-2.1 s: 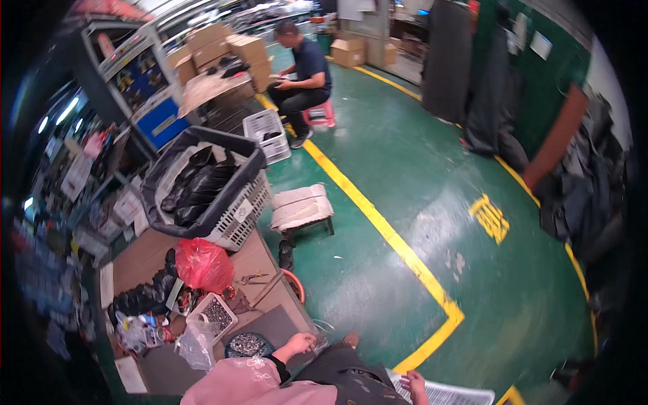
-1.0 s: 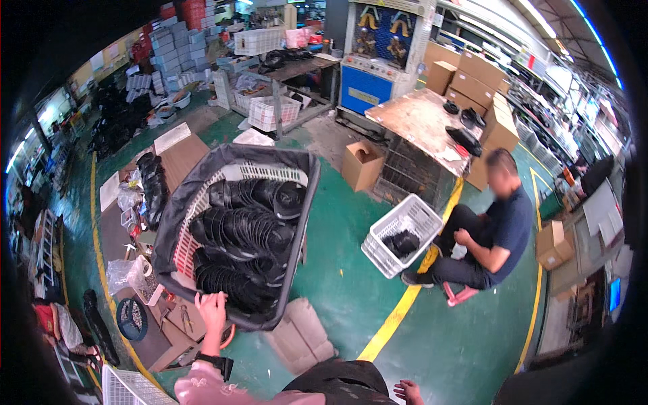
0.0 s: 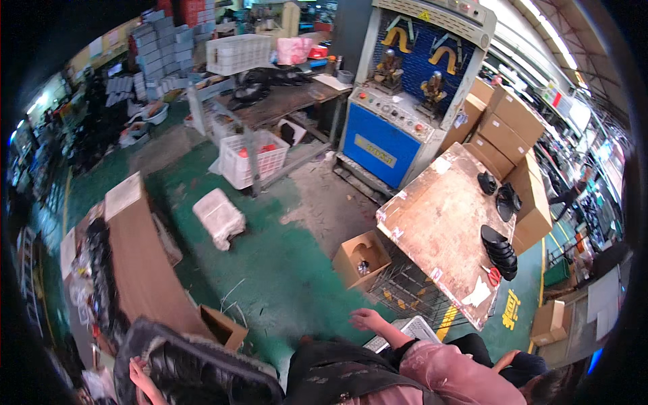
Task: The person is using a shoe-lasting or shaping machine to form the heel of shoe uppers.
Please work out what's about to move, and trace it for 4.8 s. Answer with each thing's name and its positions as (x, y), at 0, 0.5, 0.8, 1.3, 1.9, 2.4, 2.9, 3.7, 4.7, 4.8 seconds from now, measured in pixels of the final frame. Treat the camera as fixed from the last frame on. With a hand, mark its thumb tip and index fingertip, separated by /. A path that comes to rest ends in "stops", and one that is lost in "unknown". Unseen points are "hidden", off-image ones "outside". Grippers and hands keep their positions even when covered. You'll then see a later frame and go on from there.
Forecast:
black leather shoe upper: hidden hidden hidden (297, 79) (310, 67) (349, 79) (373, 82) (383, 60) (386, 68) (386, 69)
left hand: (130, 361)/(137, 360) (231, 206)/(235, 209) (268, 155)/(269, 157) (272, 124)/(272, 120) (284, 91)/(284, 89) (334, 86)/(335, 86) (359, 90)/(361, 89) (376, 61)/(379, 62) (390, 48)/(396, 56) (389, 48)/(395, 56)
right hand: (354, 317)/(351, 315) (340, 198)/(338, 200) (334, 129)/(332, 131) (309, 84)/(312, 85) (305, 68)/(307, 71) (335, 84)/(341, 86) (366, 93)/(368, 90) (384, 69)/(388, 70) (394, 89)/(391, 90) (392, 91)/(389, 92)

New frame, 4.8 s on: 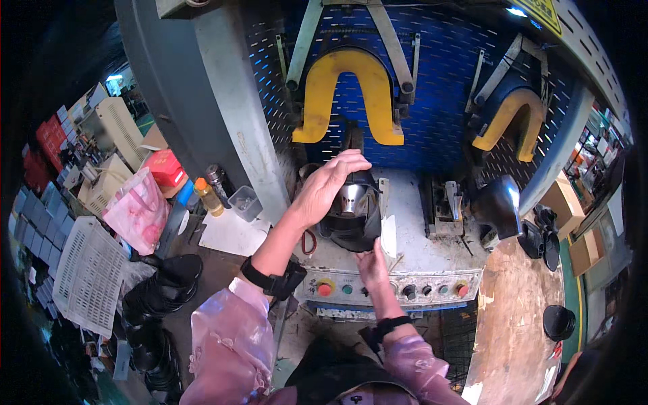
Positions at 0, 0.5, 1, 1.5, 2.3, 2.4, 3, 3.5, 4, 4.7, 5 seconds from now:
black leather shoe upper: (354, 220) (353, 206) (399, 195) (404, 170) (347, 192) stops
black leather shoe upper: (178, 274) (178, 274) (178, 274) (182, 269) (256, 307) (297, 320) (463, 286) (479, 274) (494, 259) (484, 224) (489, 228)
left hand: (344, 161)/(367, 166) (333, 202)/(355, 181) (277, 296)/(291, 300) (172, 280)/(174, 269) (255, 341)/(259, 329) (294, 361)/(298, 349) (439, 327)/(446, 317) (458, 310)/(467, 301) (476, 301)/(479, 293) (482, 167)/(482, 171) (490, 164)/(487, 165)
right hand: (379, 238)/(367, 229) (355, 213)/(353, 214) (388, 235)/(385, 232) (378, 184)/(379, 184) (268, 338)/(266, 313) (301, 370)/(304, 357) (456, 329)/(454, 321) (478, 315)/(479, 307) (498, 302)/(507, 292) (498, 172)/(493, 178) (495, 179)/(492, 185)

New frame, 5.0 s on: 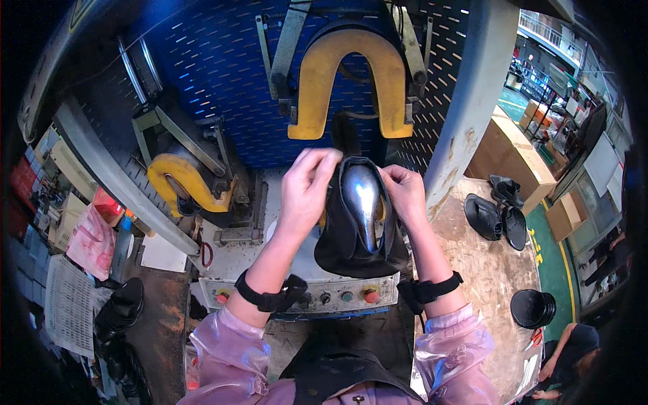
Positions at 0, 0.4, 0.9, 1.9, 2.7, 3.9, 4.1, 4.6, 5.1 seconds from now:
black leather shoe upper: (360, 238) (355, 241) (358, 232) (358, 238) (353, 241) (350, 245) (340, 245) (377, 201) (387, 209)
left hand: (333, 157)/(338, 158) (338, 168)/(344, 157) (333, 162)/(339, 151) (332, 164)/(348, 154) (322, 169)/(360, 156) (368, 165)/(358, 157) (362, 187)/(356, 160) (381, 250)/(368, 183) (296, 277)/(310, 258)
right hand: (375, 169)/(377, 177) (400, 189)/(397, 176) (364, 159)/(358, 151) (380, 168)/(369, 148) (386, 174)/(381, 160) (375, 261)/(355, 252) (363, 245)/(342, 242) (362, 228)/(354, 227) (391, 262)/(384, 262)

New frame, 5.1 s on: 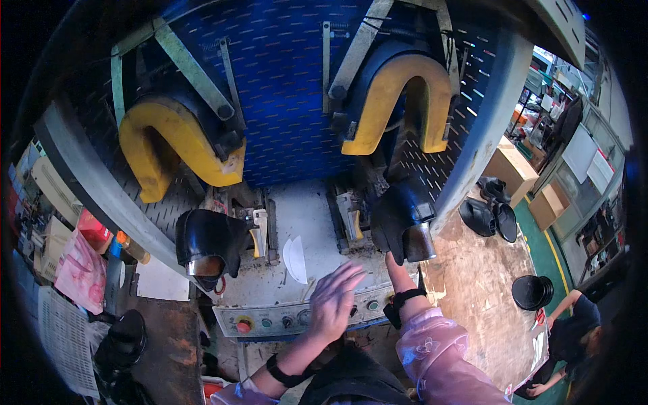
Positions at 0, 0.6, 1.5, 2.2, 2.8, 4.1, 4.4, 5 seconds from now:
black leather shoe upper: (211, 241) (211, 241) (232, 275) (284, 367) (468, 338) hidden hidden hidden
black leather shoe upper: (400, 218) (384, 201) (381, 215) stops
black leather shoe upper: (126, 337) (126, 337) (126, 337) (126, 337) (126, 337) (126, 337) (121, 336) (143, 319)
stack of black shoe uppers: (113, 357) (113, 357) (113, 357) (113, 357) (113, 357) (113, 357) (119, 355) (144, 350)
left hand: (355, 291)/(363, 272) (330, 317)/(340, 316) (209, 289)/(197, 264) (271, 373)/(278, 370) (441, 366)/(450, 365) (113, 395)/(108, 392) (98, 361)/(100, 364) (138, 355)/(127, 355)
right hand: (410, 267)/(402, 269) (392, 214)/(384, 217) (313, 272)/(315, 249) (295, 377)/(298, 375) (460, 368)/(453, 363) (154, 351)/(155, 344) (134, 350)/(137, 333) (166, 326)/(162, 320)

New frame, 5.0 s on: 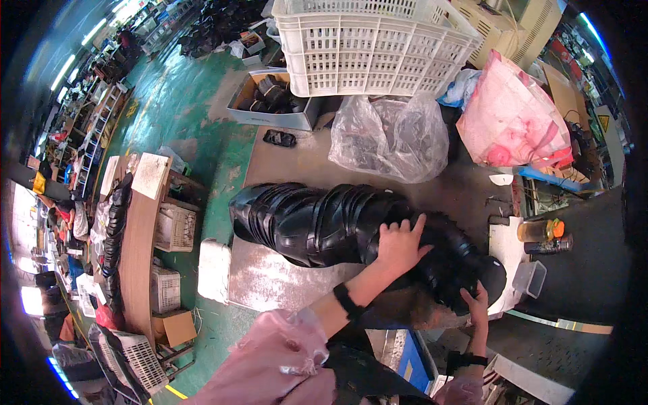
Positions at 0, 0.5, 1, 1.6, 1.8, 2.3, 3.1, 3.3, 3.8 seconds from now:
black leather shoe upper: (480, 278) (484, 284) (510, 359) outside outside outside outside hidden outside
stack of black shoe uppers: (430, 248) (437, 263) (464, 301) stops
left hand: (428, 248)/(421, 216) (390, 267)/(392, 232) (471, 371)/(502, 356) outside outside outside unknown
right hand: (461, 292)/(465, 278) (469, 278)/(461, 273) (459, 362)/(478, 350) outside outside outside unknown

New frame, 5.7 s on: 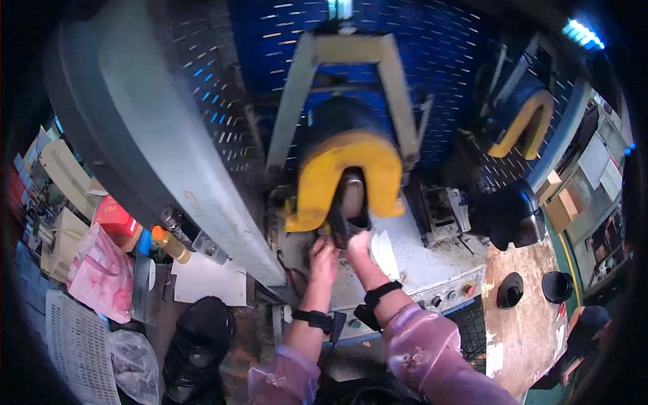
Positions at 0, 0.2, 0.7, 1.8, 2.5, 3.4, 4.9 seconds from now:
black leather shoe upper: (503, 215) (503, 215) (503, 215) (524, 285) (512, 290) stops
black leather shoe upper: (346, 218) (328, 233) (355, 230) stops
black leather shoe upper: (205, 326) (205, 326) (205, 326) (205, 326) (205, 326) (213, 320) (340, 354)
stack of black shoe uppers: (190, 367) (190, 367) (190, 367) (190, 367) (190, 367) (184, 360) (213, 366)
left hand: (349, 235)/(348, 229) (319, 252)/(318, 250) (491, 222)/(495, 212) (502, 311)/(505, 309) (411, 351)/(412, 346) (192, 334)/(185, 318) (345, 391)/(342, 380)
right hand: (366, 221)/(369, 213) (343, 230)/(339, 234) (497, 276)/(491, 275) (511, 340)/(510, 337) (442, 342)/(441, 341) (243, 315)/(244, 312) (356, 393)/(345, 365)

